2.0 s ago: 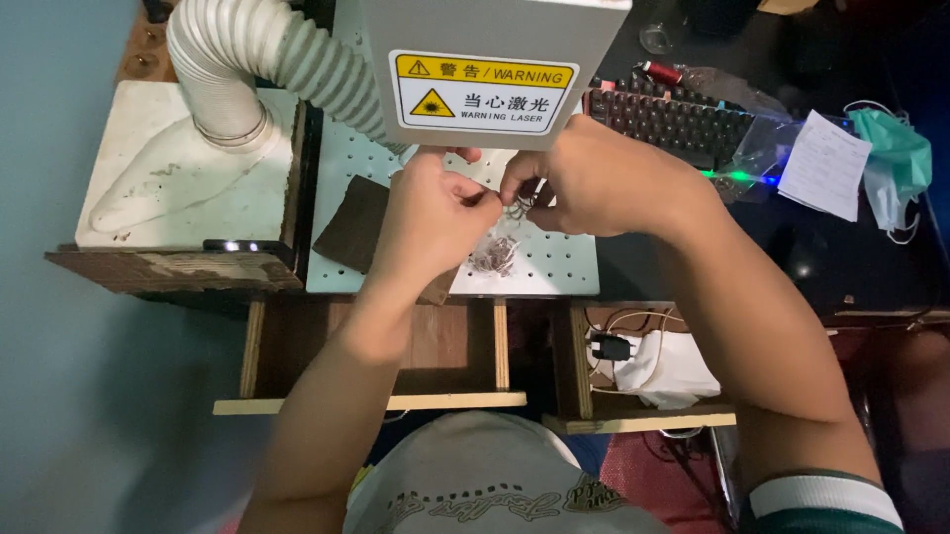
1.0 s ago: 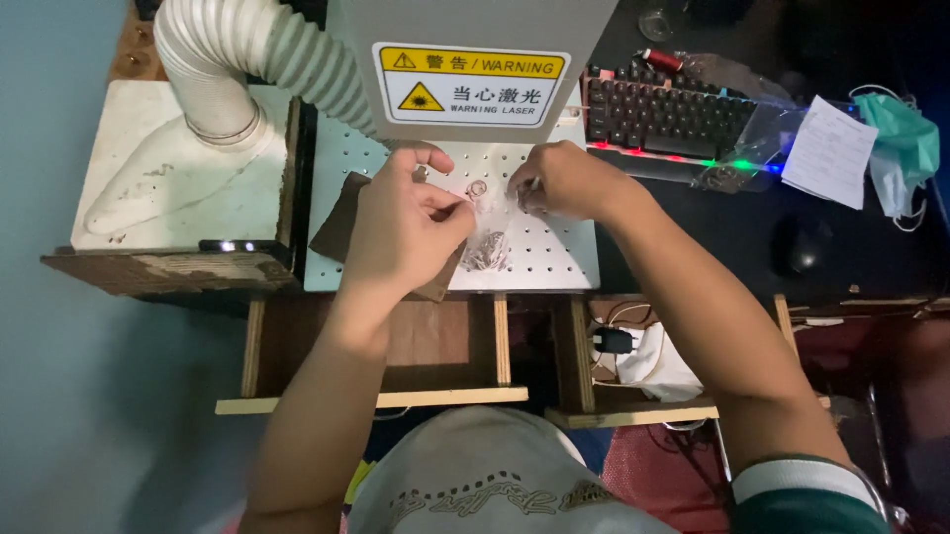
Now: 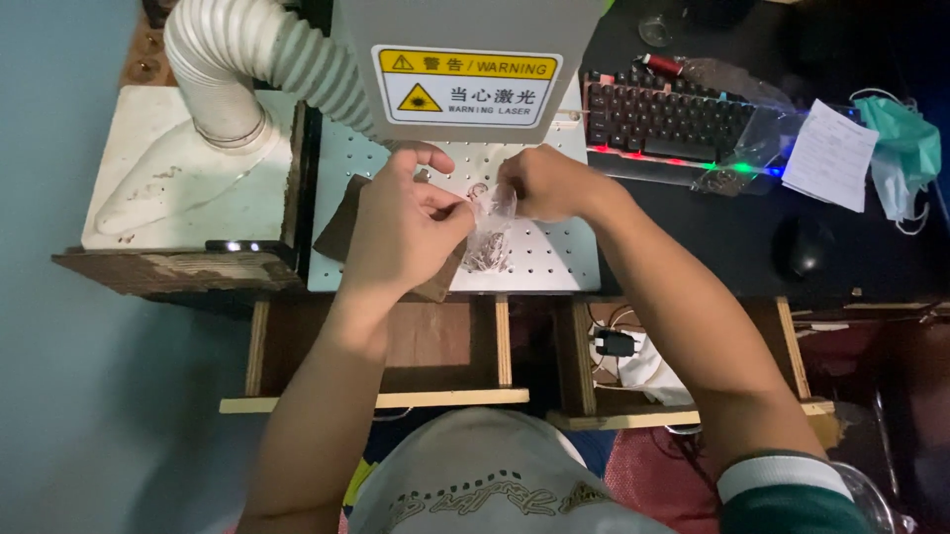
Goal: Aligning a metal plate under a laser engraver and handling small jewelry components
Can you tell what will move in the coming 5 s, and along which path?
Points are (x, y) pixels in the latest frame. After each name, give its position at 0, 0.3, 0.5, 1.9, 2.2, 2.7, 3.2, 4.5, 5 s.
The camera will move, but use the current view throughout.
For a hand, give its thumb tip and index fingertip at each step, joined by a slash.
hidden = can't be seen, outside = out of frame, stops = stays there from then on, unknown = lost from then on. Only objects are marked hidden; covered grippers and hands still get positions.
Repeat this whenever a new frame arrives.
metal ring: (478, 191) (478, 191) (478, 191) (525, 180) (521, 189) (515, 202) hidden hidden hidden
left hand: (457, 210)/(445, 173) (466, 206)/(454, 165) (467, 209)/(449, 169) (485, 210)/(468, 172) (483, 206)/(463, 161) (491, 209)/(471, 161) (498, 213)/(477, 175) (487, 316)/(487, 294) unknown
right hand: (510, 204)/(499, 194) (506, 186)/(501, 175) (488, 184)/(483, 168) (517, 197)/(507, 190) (518, 226)/(506, 218) (519, 213)/(508, 197) (532, 240)/(518, 235) (848, 182)/(865, 175) (786, 179)/(780, 181)

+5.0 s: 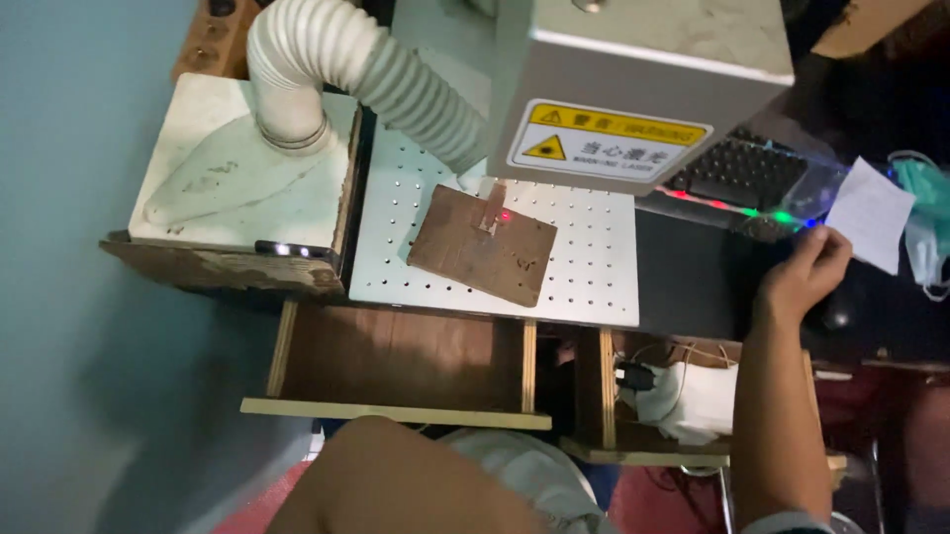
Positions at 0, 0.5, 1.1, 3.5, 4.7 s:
larger clear plastic bag: (815, 190) (815, 190) (815, 190) (805, 188) (524, 251)
right hand: (827, 232)/(819, 233) (818, 233)/(818, 233) (806, 240)/(826, 237) (764, 228)/(793, 227) (566, 252)/(569, 216)

